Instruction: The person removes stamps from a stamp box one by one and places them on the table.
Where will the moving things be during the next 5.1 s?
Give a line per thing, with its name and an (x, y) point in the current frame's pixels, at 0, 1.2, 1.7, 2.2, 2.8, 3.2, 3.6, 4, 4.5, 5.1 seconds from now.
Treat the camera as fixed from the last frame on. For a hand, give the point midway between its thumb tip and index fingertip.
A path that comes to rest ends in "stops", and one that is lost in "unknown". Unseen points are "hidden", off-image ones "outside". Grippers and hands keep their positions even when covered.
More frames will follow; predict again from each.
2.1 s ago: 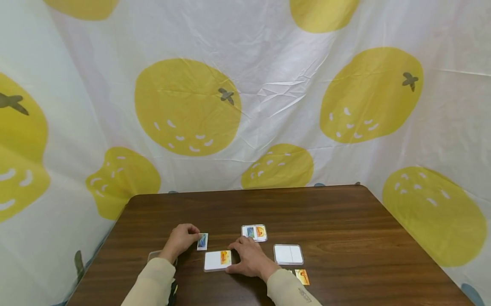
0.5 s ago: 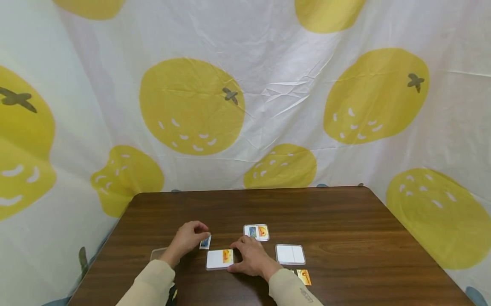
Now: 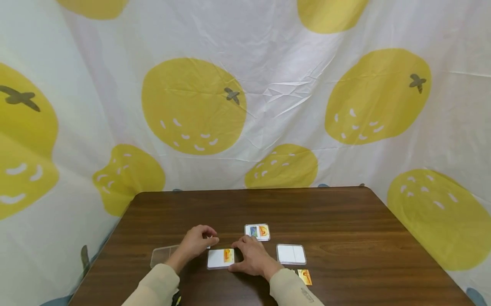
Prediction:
orange-yellow postage stamp: (229, 255) (229, 255) (229, 255) (229, 255) (229, 255) (228, 255) (227, 254) (226, 252) (223, 247) (218, 242)
left hand: (221, 233) (229, 245) (230, 247) (230, 246) (230, 246) (229, 246) (229, 245) (228, 242) (225, 240) (220, 236)

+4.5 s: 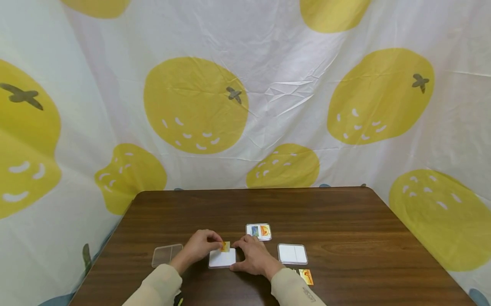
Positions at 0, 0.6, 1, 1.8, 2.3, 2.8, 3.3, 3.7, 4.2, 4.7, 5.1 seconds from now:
orange-yellow postage stamp: (225, 247) (220, 241) (215, 239) (202, 237) (196, 239) stops
left hand: (226, 240) (222, 235) (217, 232) (204, 230) (199, 233) (200, 232) (200, 231) (201, 231) (201, 229) (200, 229) (196, 230)

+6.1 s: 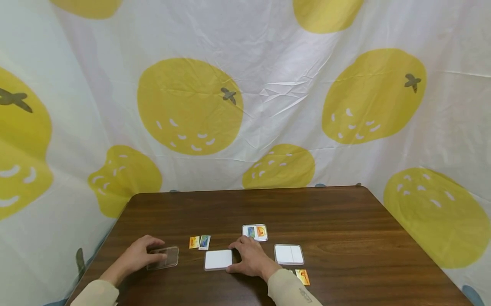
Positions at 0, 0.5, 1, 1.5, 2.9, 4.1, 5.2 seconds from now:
clear plastic box lid: (163, 258) (163, 258) (164, 258) (166, 257) (205, 245) (217, 253) (218, 258)
left hand: (174, 244) (169, 251) (169, 253) (171, 252) (209, 241) (217, 247) (218, 253)

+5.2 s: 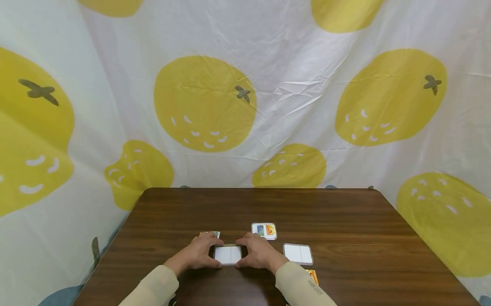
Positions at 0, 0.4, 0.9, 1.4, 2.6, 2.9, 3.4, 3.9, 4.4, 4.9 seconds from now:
left hand: (227, 249) (228, 250) (228, 251) (228, 251) (234, 231) (238, 228) (246, 227) (253, 226) (256, 227) (257, 227)
right hand: (239, 248) (239, 249) (239, 249) (239, 249) (244, 242) (252, 235) (267, 227) (278, 221) (276, 222) (272, 226)

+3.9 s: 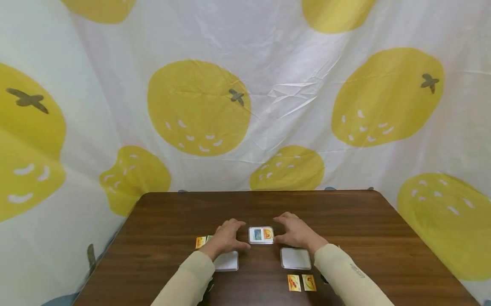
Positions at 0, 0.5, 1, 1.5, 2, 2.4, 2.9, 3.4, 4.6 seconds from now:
right hand: (275, 225) (273, 226) (270, 229) stops

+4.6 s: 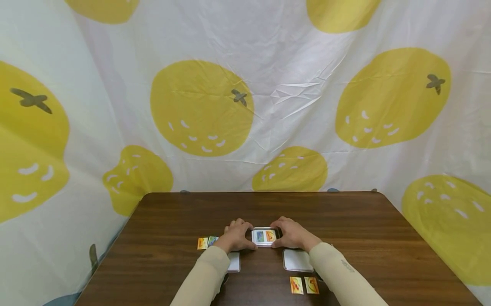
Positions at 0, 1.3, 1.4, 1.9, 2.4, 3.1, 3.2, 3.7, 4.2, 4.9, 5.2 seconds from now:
clear plastic box lid: (265, 235) (283, 228) (285, 229) (297, 231) (304, 233) (309, 234) stops
right hand: (273, 232) (289, 225) (292, 226) (303, 228) (309, 230) (314, 231) (313, 230) (303, 221) (290, 218) (281, 221) (279, 224)

